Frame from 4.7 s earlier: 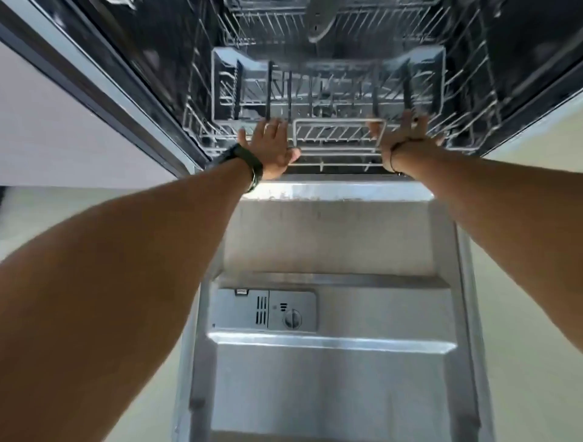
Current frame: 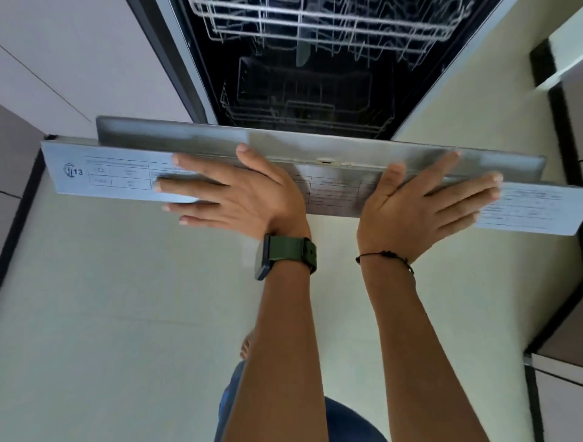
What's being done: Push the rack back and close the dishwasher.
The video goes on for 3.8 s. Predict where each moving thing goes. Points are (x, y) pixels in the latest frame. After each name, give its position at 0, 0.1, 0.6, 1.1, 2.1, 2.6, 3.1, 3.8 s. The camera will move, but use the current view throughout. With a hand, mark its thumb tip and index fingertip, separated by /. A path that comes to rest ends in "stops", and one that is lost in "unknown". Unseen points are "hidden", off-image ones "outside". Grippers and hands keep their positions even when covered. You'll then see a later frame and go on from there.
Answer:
silver dishwasher door: (319, 180) (322, 156) (343, 67) (337, 11) outside outside outside outside
left hand: (414, 153)/(455, 156) (318, 72)/(204, 77) outside outside outside outside outside outside
right hand: (407, 161)/(453, 160) (405, 128)/(436, 118) (419, 13)/outside outside outside outside outside outside

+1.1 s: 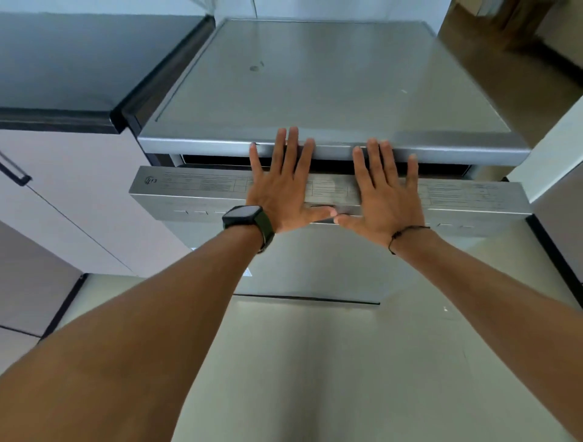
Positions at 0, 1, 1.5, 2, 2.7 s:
silver dishwasher door: (319, 237) (326, 216) (318, 216) stops
left hand: (336, 206)/(308, 134) (300, 158)/(306, 135) (324, 165)/(307, 135) (324, 167)/(309, 134) (319, 162)/(314, 132)
right hand: (335, 216)/(360, 150) (367, 149)/(358, 132) (346, 173)/(357, 134) (349, 172)/(358, 139) (354, 164)/(353, 137)

